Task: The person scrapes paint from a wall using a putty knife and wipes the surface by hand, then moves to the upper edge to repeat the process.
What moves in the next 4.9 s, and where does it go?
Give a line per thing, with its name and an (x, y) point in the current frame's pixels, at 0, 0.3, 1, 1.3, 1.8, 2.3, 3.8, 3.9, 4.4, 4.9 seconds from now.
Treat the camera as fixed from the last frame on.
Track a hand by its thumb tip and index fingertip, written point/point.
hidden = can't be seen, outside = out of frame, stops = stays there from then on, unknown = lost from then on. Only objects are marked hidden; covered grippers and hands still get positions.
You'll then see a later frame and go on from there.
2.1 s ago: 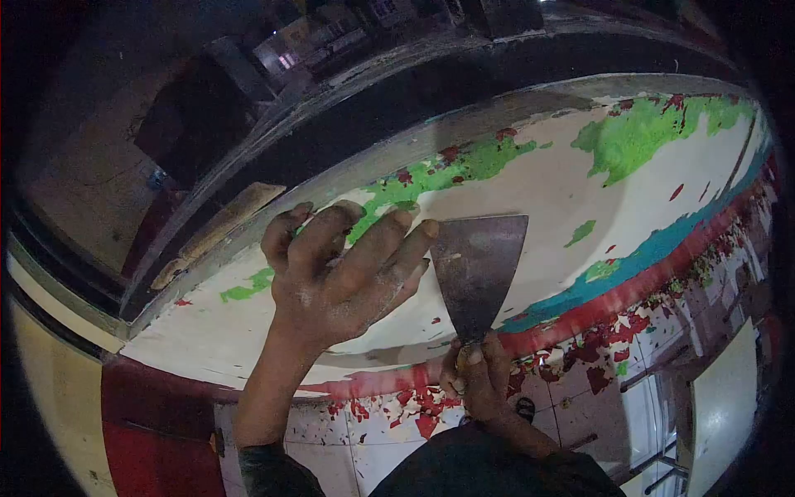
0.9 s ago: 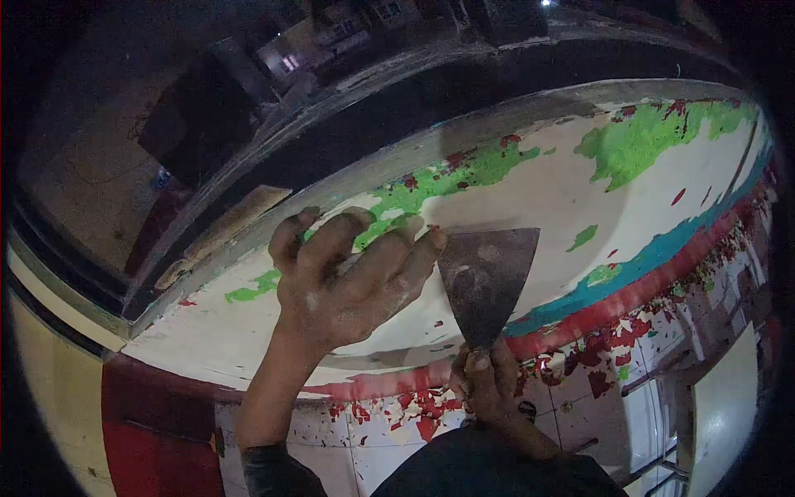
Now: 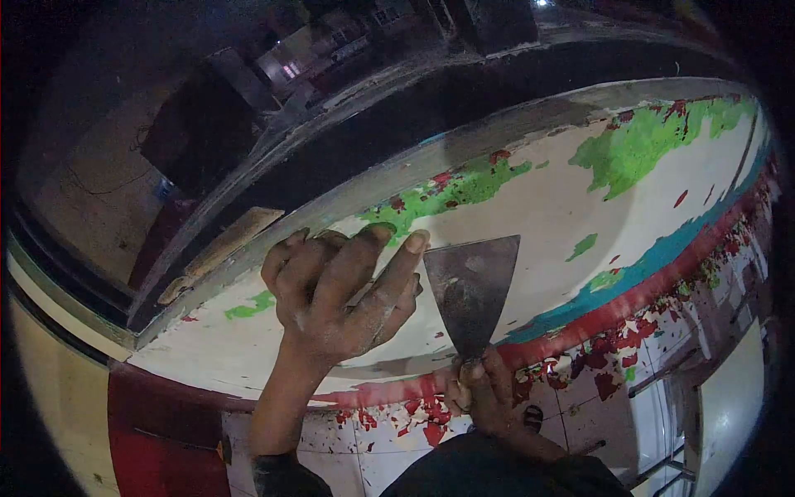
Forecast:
metal putty knife: (472, 311) (458, 313) (437, 314) (441, 312) (456, 314) (475, 327) (444, 338) (463, 343) (576, 375) (574, 358)
left hand: (409, 283)/(409, 242) (408, 280)/(408, 243) (390, 272)/(423, 248) (401, 275)/(419, 250) (416, 283)/(433, 266) (389, 298)/(389, 293) (380, 308)/(372, 309) (392, 296)/(386, 280) (456, 360)/(487, 340) (474, 348)/(482, 323)
right hand: (474, 363)/(454, 361) (449, 369)/(423, 360) (419, 374)/(398, 359) (415, 370)/(399, 355) (426, 366)/(412, 352) (460, 362)/(451, 359) (460, 368)/(463, 346) (474, 369)/(480, 346) (558, 388)/(562, 376) (571, 378)/(567, 364)

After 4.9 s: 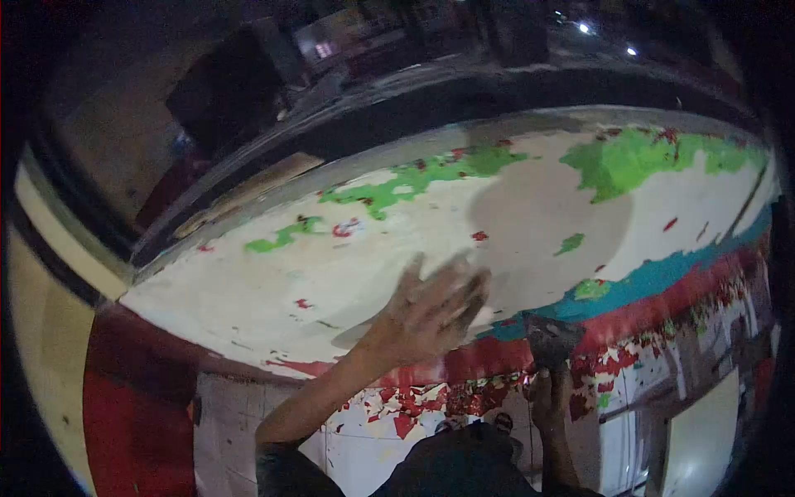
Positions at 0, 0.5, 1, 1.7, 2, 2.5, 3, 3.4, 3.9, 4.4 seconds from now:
metal putty knife: (550, 350) (470, 325) (393, 290) (370, 282) (372, 291) (374, 278) (370, 283) (429, 264) (446, 239) (442, 237)
left hand: (461, 316)/(471, 292) (377, 300)/(373, 290) (302, 269)/(296, 256) (291, 284)/(283, 271) (294, 284)/(284, 273) (295, 284)/(285, 275) (294, 286)/(284, 278) (296, 283)/(286, 273) (295, 277)/(287, 269) (274, 281)/(265, 276)
right hand: (546, 369)/(544, 356) (478, 347)/(479, 327) (393, 311)/(398, 301) (364, 300)/(370, 298) (368, 308)/(373, 306) (365, 302)/(376, 293) (365, 303)/(371, 301) (421, 282)/(434, 277) (434, 258)/(448, 244) (423, 257)/(433, 254)

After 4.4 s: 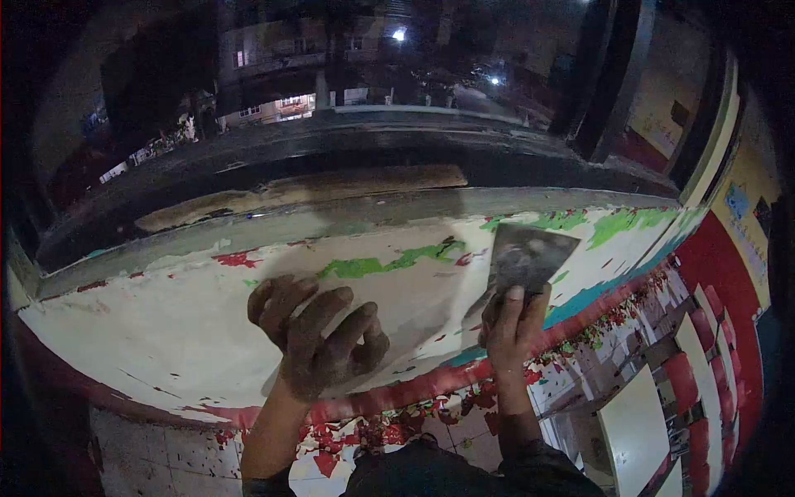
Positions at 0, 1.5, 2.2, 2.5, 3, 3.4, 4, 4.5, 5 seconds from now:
metal putty knife: (523, 271) (460, 323) (443, 314) (435, 325) (429, 326) (438, 335) (440, 313) (413, 333) (451, 305)
left hand: (360, 316)/(374, 310) (356, 349)/(358, 333) (358, 353)/(356, 334) (357, 350)/(355, 334) (346, 348)/(355, 341) (357, 354)/(356, 338) stops
right hand: (511, 287)/(501, 285) (458, 340)/(459, 324) (433, 337)/(426, 330) (429, 344)/(422, 335) (423, 347)/(425, 336) (437, 350)/(433, 347) (440, 340)/(447, 317) (417, 347)/(417, 333) (447, 319)/(456, 314)

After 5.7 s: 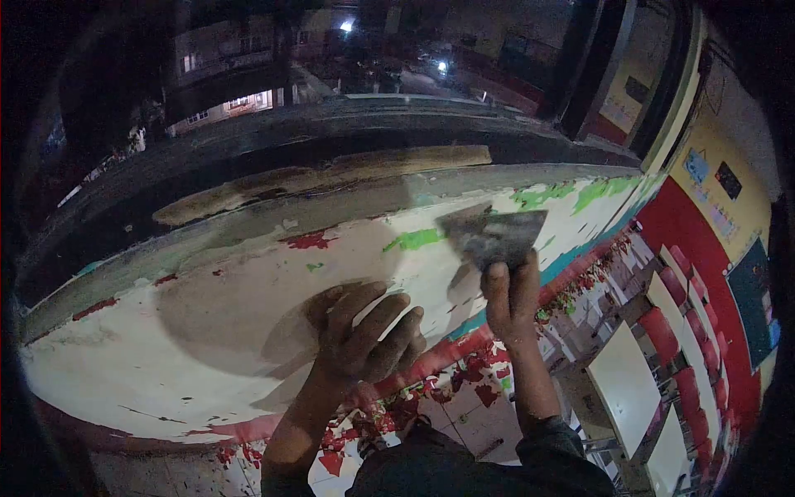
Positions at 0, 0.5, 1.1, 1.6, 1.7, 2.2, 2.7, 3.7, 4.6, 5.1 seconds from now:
metal putty knife: (497, 248) (475, 242) (491, 227) (443, 307) (427, 304) (433, 306) (437, 305) (424, 331) (520, 315) (532, 293)
left hand: (410, 323)/(415, 313) (411, 326)/(413, 316) (412, 329)/(415, 316) (399, 329)/(409, 322) (392, 336)/(398, 327) (366, 336)/(373, 322) (370, 338)/(374, 328) (355, 338)/(351, 320) (527, 313)/(514, 307) (543, 283)/(530, 293)
right hand: (486, 263)/(495, 257) (482, 262)/(490, 253) (496, 250)/(502, 236) (450, 320)/(452, 315) (428, 323)/(428, 311) (438, 319)/(429, 313) (439, 323)/(433, 314) (437, 358)/(438, 333) (523, 355)/(521, 326) (539, 332)/(524, 322)

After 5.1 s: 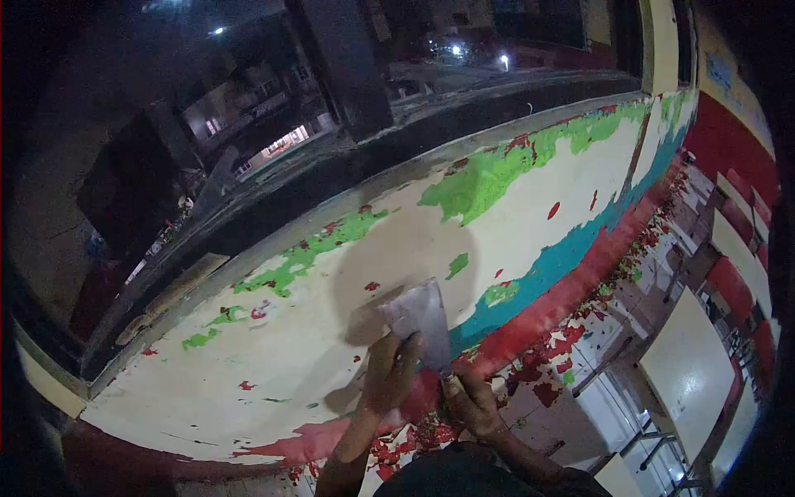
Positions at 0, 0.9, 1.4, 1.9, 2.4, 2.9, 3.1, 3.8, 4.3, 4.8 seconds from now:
metal putty knife: (430, 340) (498, 260) (502, 259) (498, 261) (496, 260) (501, 272) (505, 254) (523, 255) (532, 235) (533, 223)
left hand: (419, 336)/(414, 344) (484, 247)/(477, 258) (491, 248)/(484, 257) (486, 252)/(483, 262) (483, 245)/(481, 262) (484, 254)/(483, 282) (497, 244)/(498, 269) (514, 237)/(506, 256) (523, 220)/(519, 228) (525, 217)/(520, 233)
right hand: (450, 386)/(442, 368) (517, 302)/(501, 288) (520, 300)/(505, 297) (514, 301)/(502, 287) (517, 302)/(502, 284) (521, 304)/(507, 293) (528, 300)/(511, 284) (541, 291)/(524, 284) (552, 276)/(533, 267) (554, 267)/(538, 258)

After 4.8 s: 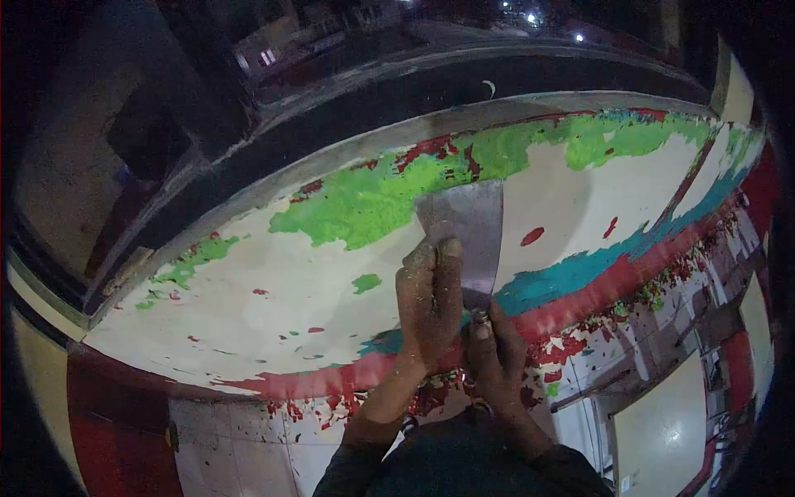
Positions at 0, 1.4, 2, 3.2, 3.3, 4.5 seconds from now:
metal putty knife: (473, 258) (502, 252) (495, 248) (534, 242) (535, 237) (556, 220)
left hand: (452, 253)/(451, 266) (486, 242)/(475, 236) (475, 231)/(463, 250) (521, 222)/(510, 239) (520, 221)/(510, 242) (541, 212)/(530, 225)
right hand: (481, 326)/(473, 302) (508, 314)/(496, 286) (506, 313)/(495, 282) (543, 303)/(529, 273) (544, 306)/(529, 274) (567, 285)/(547, 264)

